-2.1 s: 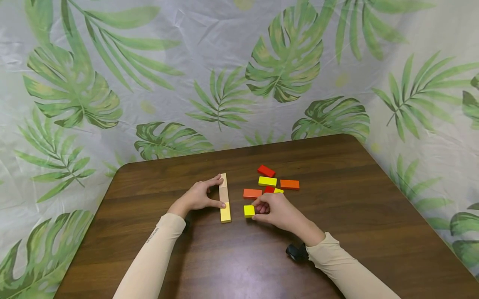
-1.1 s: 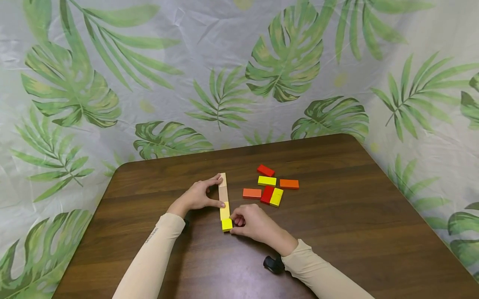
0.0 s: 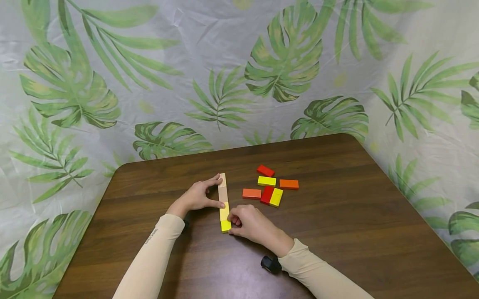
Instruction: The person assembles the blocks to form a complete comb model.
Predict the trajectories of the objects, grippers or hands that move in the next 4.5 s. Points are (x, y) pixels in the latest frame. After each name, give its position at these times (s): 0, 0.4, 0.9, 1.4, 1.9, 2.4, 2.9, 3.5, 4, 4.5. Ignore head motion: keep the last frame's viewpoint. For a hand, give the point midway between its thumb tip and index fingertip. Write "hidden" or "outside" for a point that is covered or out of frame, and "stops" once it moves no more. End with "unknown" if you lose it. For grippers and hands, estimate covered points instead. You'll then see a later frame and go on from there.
right hand: (232, 226) (232, 227) (232, 227) (239, 216) (266, 180) (274, 178) (275, 178) (269, 180) (265, 179) (264, 180)

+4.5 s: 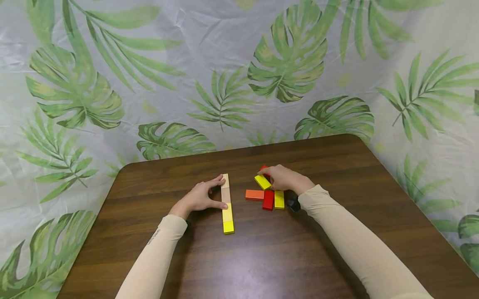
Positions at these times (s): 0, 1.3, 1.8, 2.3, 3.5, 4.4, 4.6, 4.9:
bright yellow rectangular block: (263, 182) (263, 178) (258, 185) (252, 199) (236, 240) (229, 245) stops
right hand: (267, 181) (268, 179) (263, 187) (258, 201) (242, 239) (237, 244) stops

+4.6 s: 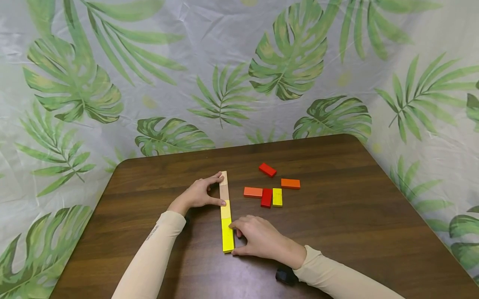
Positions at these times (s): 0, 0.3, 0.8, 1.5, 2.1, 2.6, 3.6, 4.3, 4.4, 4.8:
left hand: (229, 189) (229, 189) (229, 188) (229, 189) (229, 189) (229, 189) (229, 190) (229, 196) (229, 197) (229, 202)
right hand: (235, 240) (235, 240) (233, 239) (233, 241) (233, 240) (234, 240) (234, 235) (234, 232) (234, 232) (248, 218)

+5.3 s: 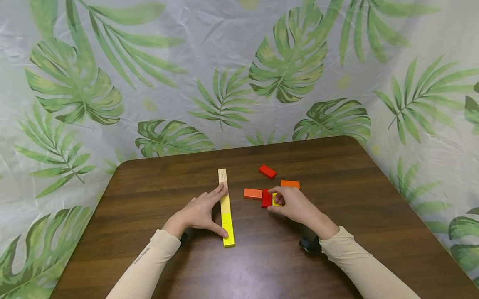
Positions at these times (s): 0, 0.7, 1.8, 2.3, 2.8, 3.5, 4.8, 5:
yellow rectangular block with grain marks: (276, 199) (277, 198) (278, 202) (265, 211) (252, 231) (237, 253) (230, 258) (230, 258)
right hand: (271, 200) (281, 198) (282, 203) (271, 213) (257, 231) (242, 253) (237, 259) (237, 260)

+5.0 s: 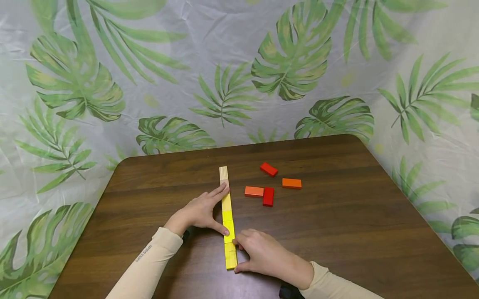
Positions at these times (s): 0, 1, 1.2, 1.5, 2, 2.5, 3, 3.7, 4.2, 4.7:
right hand: (238, 257) (238, 256) (237, 256) (237, 257) (237, 257) (237, 254) (252, 218) (261, 190) stops

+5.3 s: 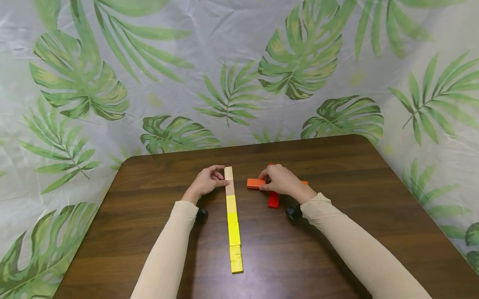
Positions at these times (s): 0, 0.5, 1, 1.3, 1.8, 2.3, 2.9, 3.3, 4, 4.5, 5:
orange rectangular block: (256, 184) (249, 170) (242, 168) stops
right hand: (262, 184) (255, 170) (248, 168) (246, 168) (245, 168) (246, 167) (258, 161) (270, 162) (282, 173) stops

